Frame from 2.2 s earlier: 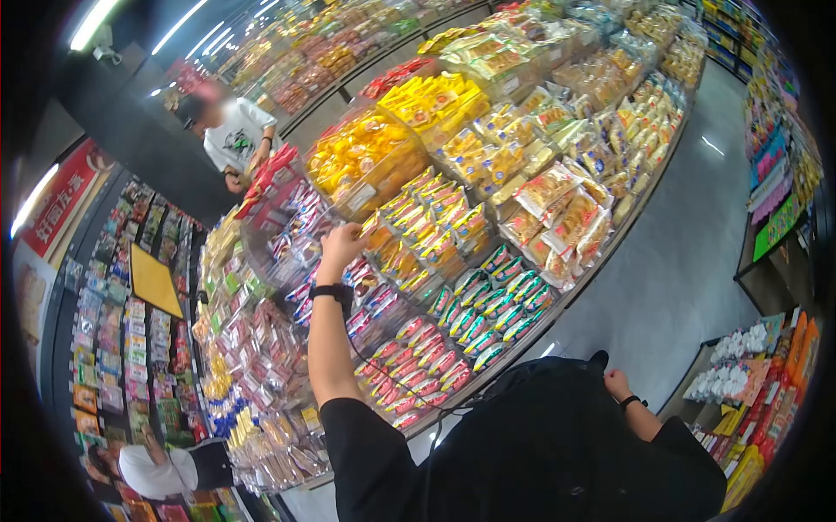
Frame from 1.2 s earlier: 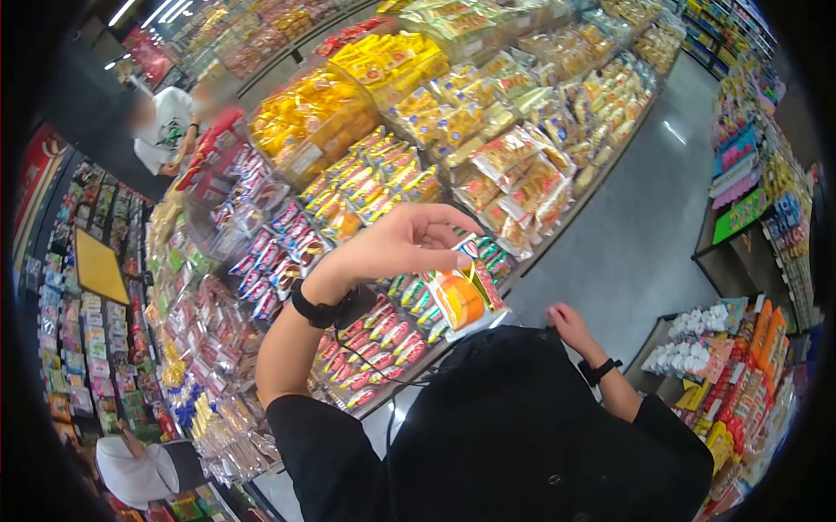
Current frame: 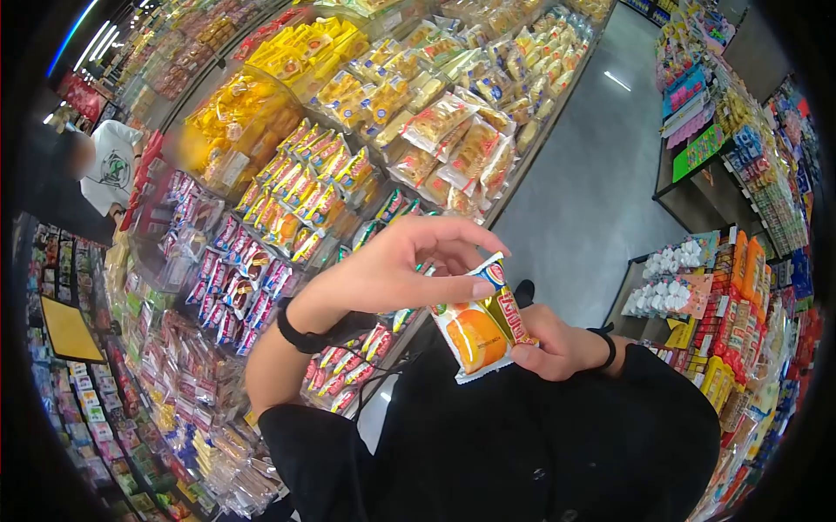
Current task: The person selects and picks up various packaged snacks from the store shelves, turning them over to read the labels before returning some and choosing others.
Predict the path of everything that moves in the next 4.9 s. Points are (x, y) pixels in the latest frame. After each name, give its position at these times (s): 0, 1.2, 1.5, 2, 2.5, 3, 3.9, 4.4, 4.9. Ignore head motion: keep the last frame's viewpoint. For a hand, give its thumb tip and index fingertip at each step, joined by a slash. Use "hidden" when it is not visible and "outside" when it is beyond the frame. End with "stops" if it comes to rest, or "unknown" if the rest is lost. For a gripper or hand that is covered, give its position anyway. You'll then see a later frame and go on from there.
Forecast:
orange and white cake packet: (481, 324) (288, 229) (292, 231) (289, 231) (277, 216) (278, 219) (290, 231) hidden hidden
left hand: (478, 294)/(500, 256) (285, 228)/(277, 221) (293, 238)/(278, 224) (286, 238)/(273, 226) (280, 230)/(268, 192) (281, 236)/(266, 203) (283, 228)/(279, 212) (268, 211)/(265, 194) (289, 210)/(273, 192)
right hand: (507, 354)/(484, 345) (471, 313)/(469, 307) stops

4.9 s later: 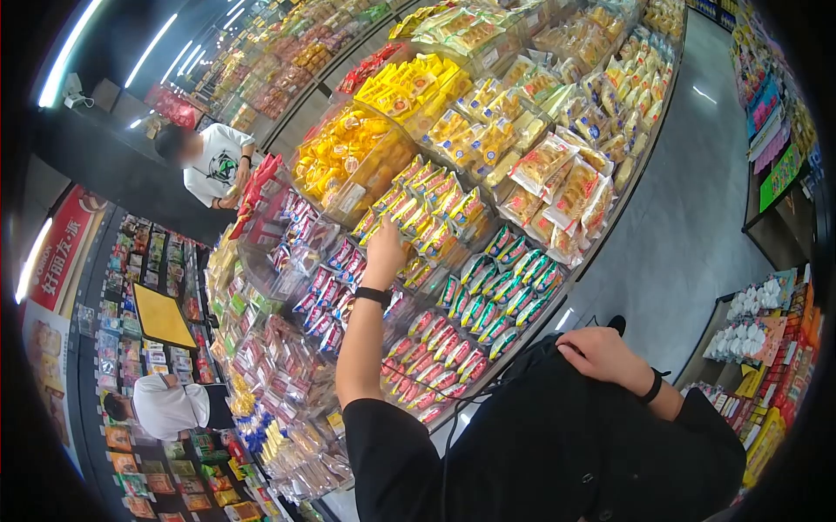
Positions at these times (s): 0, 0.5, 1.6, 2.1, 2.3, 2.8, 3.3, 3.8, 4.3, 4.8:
clear bread packet with blue label: hidden hidden hidden hidden hidden hidden hidden (503, 123) (497, 118) (598, 97)
left hand: (404, 240)/(390, 223) (395, 254)/(383, 230) (427, 281)/(415, 260) (576, 393)/(588, 364) (608, 375)/(617, 348) (684, 323)/(680, 308) (625, 201)/(619, 192) (504, 151)/(483, 120) (493, 145)/(482, 116) (594, 133)/(576, 92)

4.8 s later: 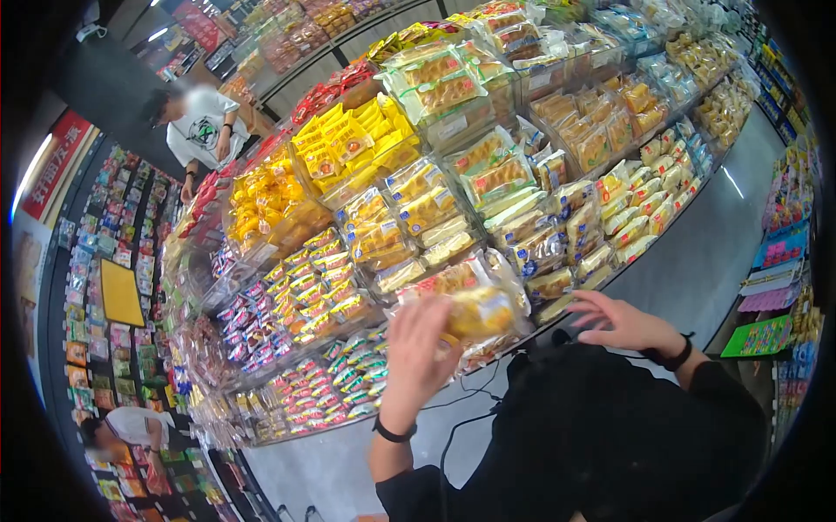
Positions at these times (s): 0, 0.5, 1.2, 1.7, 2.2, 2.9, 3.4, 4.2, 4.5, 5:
clear bread packet with blue label: (478, 315) (601, 307) (610, 333) (605, 355) (598, 360) (589, 384) (514, 419) (440, 402) (384, 288) (377, 255)
left hand: (455, 344)/(449, 301) (599, 340)/(562, 301) (579, 355)/(558, 340) (576, 352)/(564, 341) (574, 357)/(570, 341) (566, 386)/(562, 369) (485, 419)/(485, 400) (428, 419)/(413, 398) (369, 303)/(361, 292) (364, 266)/(347, 254)
right hand: (586, 341)/(576, 296) (617, 314)/(599, 308) (632, 337)/(607, 332) (628, 351)/(605, 348) (622, 356)/(602, 357) (611, 376)/(595, 380) (540, 413)/(524, 410) (473, 390)/(470, 376) (545, 322)/(534, 326) (551, 305)/(540, 312)

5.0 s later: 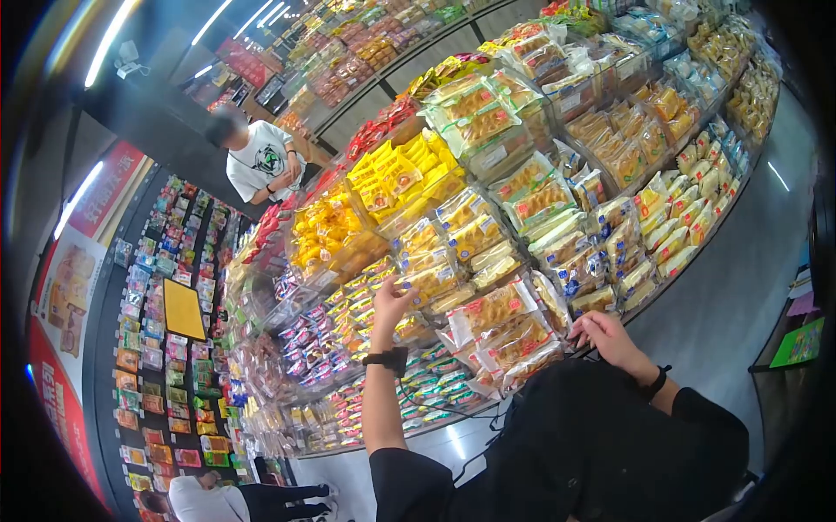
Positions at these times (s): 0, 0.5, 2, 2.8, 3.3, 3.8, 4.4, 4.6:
clear bread packet with blue label: (428, 279) (434, 278) (426, 265) (405, 242) (525, 354) (559, 347) (574, 340) (578, 339)
left hand: (416, 290)/(401, 279) (432, 286)/(422, 245) (423, 267)/(408, 241) (380, 256)/(380, 236) (504, 368)/(507, 339) (441, 294)/(430, 256) (415, 283)/(411, 247) (410, 280)/(404, 244)
right hand: (585, 321)/(576, 329) (586, 331)/(576, 337) (588, 334)/(579, 338) (580, 338)/(573, 339) (553, 370)/(548, 323) (571, 350)/(567, 328) (586, 345)/(585, 322) (589, 343)/(589, 322)

